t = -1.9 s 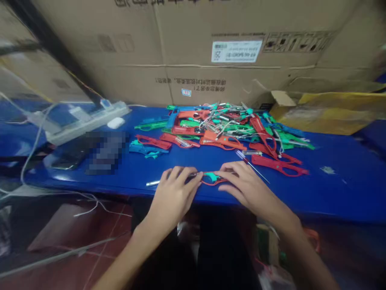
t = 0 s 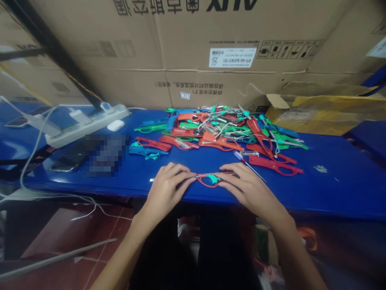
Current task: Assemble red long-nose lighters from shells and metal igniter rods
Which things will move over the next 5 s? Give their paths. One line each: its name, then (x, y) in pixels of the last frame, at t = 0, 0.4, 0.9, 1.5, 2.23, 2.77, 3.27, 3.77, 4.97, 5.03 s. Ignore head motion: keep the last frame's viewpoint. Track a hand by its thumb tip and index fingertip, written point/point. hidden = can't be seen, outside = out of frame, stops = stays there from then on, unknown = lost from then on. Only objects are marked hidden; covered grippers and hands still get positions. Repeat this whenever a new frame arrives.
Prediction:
red lighter cover shell: hidden hidden hidden hidden hidden hidden hidden (258, 143) (238, 175) (238, 176)
left hand: (195, 179)/(197, 176) (192, 181)/(205, 177) (193, 181)/(204, 177) (201, 174)/(205, 165) (191, 166)/(191, 158) (191, 166)/(191, 159) (189, 166)/(191, 162) (189, 169)/(193, 165) (207, 176)/(219, 169) (206, 177)/(220, 169)
right hand: (221, 185)/(213, 177) (221, 186)/(214, 178) (217, 188)/(214, 182) (221, 185)/(217, 175) (258, 164)/(255, 156) (264, 161)/(262, 148) (230, 137)/(227, 136) (255, 135)/(256, 142) (248, 176)/(252, 158) (248, 176)/(249, 164)

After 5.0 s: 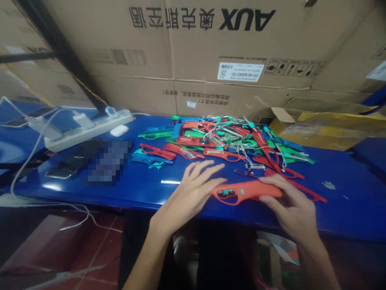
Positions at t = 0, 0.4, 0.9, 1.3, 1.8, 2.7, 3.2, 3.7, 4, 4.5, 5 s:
red long-nose lighter body with metal rod: (222, 192) (220, 189) (219, 191) (219, 190) (218, 190) (219, 190) (218, 187) (231, 171) (225, 181) (244, 216) (235, 218)
red lighter cover shell: (249, 190) (238, 186) (237, 190) (235, 190) (235, 189) (235, 189) (233, 190) (247, 186) (239, 207) (246, 231) (238, 236)
left hand: (215, 190)/(229, 182) (213, 187)/(216, 174) (211, 187)/(211, 185) (211, 187)/(211, 184) (210, 187)/(211, 185) (209, 185)/(209, 188) (208, 183)/(211, 183) (194, 183)/(186, 157) (224, 176)/(238, 175) (250, 214)/(255, 227) (243, 217)/(246, 228)
right hand: (259, 192)/(259, 178) (253, 189)/(254, 179) (248, 194)/(248, 184) (246, 195)/(244, 183) (245, 194)/(239, 183) (244, 192)/(237, 184) (244, 196)/(235, 186) (249, 201)/(242, 192) (232, 218)/(224, 211) (347, 205)/(274, 176) (236, 202)/(222, 195)

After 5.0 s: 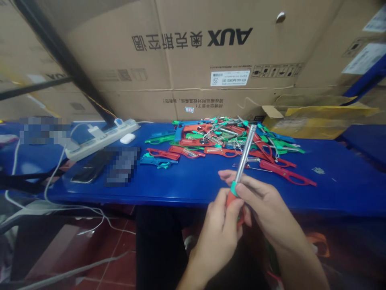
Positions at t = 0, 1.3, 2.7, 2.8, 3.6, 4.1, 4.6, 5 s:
red long-nose lighter body with metal rod: (232, 198) (217, 181) (197, 150) (198, 150) (193, 152) (188, 153) (191, 159) (199, 156)
red lighter cover shell: (235, 211) (232, 219) (202, 163) (202, 163) (197, 165) (192, 165) (195, 170) (203, 169)
left hand: (238, 196)/(242, 207) (228, 183)/(246, 195) (199, 148)/(208, 158) (198, 149)/(207, 158) (193, 151)/(202, 159) (184, 151)/(197, 158) (193, 152)/(200, 158) (202, 151)/(206, 165)
right hand: (231, 184)/(221, 182) (243, 262)/(228, 252) (213, 173)/(210, 178) (211, 174)/(208, 179) (203, 177)/(201, 181) (200, 182)/(194, 177) (213, 184)/(208, 166) (239, 168)/(234, 164)

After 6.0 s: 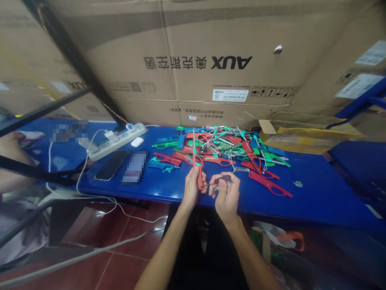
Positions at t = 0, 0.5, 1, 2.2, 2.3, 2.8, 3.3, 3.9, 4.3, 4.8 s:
red long-nose lighter body with metal rod: (197, 163) (197, 164) (197, 164) (193, 162) (192, 160) (190, 158) (190, 158) (191, 158) (185, 166) (195, 178)
red lighter cover shell: (200, 176) (199, 177) (199, 177) (195, 173) (194, 172) (192, 170) (192, 169) (194, 170) (191, 175) (206, 185)
small screwdriver with purple handle: (220, 181) (219, 182) (216, 181) (214, 187) (214, 187) (216, 187) (217, 187) (216, 186) (217, 183) (238, 190)
left hand: (200, 165)/(203, 172) (199, 165)/(203, 171) (199, 165)/(203, 172) (192, 164)/(197, 166) (191, 164)/(196, 163) (188, 164)/(195, 162) (187, 164)/(193, 159) (189, 164)/(195, 163) (193, 167)/(196, 173) (212, 184)/(209, 179)
right hand: (222, 181)/(221, 175) (224, 181)/(223, 176) (221, 182)/(221, 175) (213, 187)/(210, 184) (213, 187)/(212, 188) (214, 189)/(214, 188) (216, 186)/(220, 192) (216, 186)/(217, 174) (221, 184)/(214, 175) (243, 192)/(240, 188)

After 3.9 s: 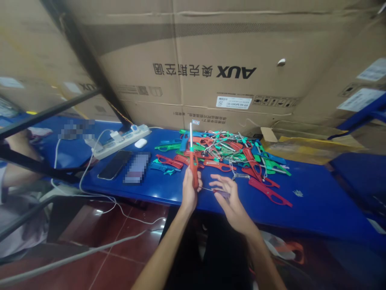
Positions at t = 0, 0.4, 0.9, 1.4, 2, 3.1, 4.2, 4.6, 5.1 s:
red long-nose lighter body with metal rod: (193, 162) (186, 170) (195, 182) (196, 190) (200, 187) (199, 188) (201, 190) (210, 195) (210, 193)
red lighter cover shell: (195, 174) (192, 178) (206, 190) (208, 194) (213, 191) (213, 191) (215, 192) (225, 196) (225, 196)
small screwdriver with purple handle: (216, 191) (218, 189) (237, 196) (230, 203) (234, 196) (236, 180) (234, 191) (253, 197) (257, 197)
left hand: (190, 167)/(196, 167) (194, 171)/(197, 177) (212, 189)/(210, 184) (215, 195)/(218, 208) (226, 200)/(232, 192) (225, 198)/(227, 190) (233, 203)/(228, 194) (243, 202)/(241, 195) (242, 198)/(243, 200)
right hand: (216, 191)/(218, 179) (222, 189)/(215, 180) (243, 199)/(240, 195) (221, 204)/(219, 192) (230, 194)/(225, 191) (251, 171)/(240, 184) (234, 192)/(230, 181) (249, 196)/(254, 185) (255, 194)/(252, 187)

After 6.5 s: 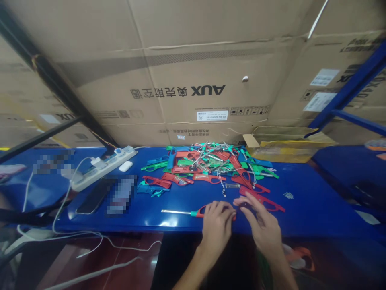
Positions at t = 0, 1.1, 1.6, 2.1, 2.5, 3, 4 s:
red long-nose lighter body with metal rod: (201, 212) (202, 211) (201, 209) (202, 211) (203, 215) (207, 213) (235, 190)
red lighter cover shell: (216, 212) (217, 211) (216, 210) (216, 212) (218, 215) (220, 214) (241, 200)
small screwdriver with purple handle: (242, 206) (245, 208) (247, 207) (248, 209) (260, 224) (271, 203) hidden
left hand: (232, 212)/(237, 214) (234, 211)/(235, 212) (234, 212)/(235, 213) (233, 211)/(234, 213) (234, 212)/(236, 211) (211, 218)/(211, 206) (192, 194)/(197, 202)
right hand: (243, 207)/(238, 196) (239, 202)/(238, 200) (245, 206)/(236, 197) (242, 202)/(240, 199) (265, 213)/(263, 203) (271, 192)/(261, 195) (233, 195)/(233, 195)

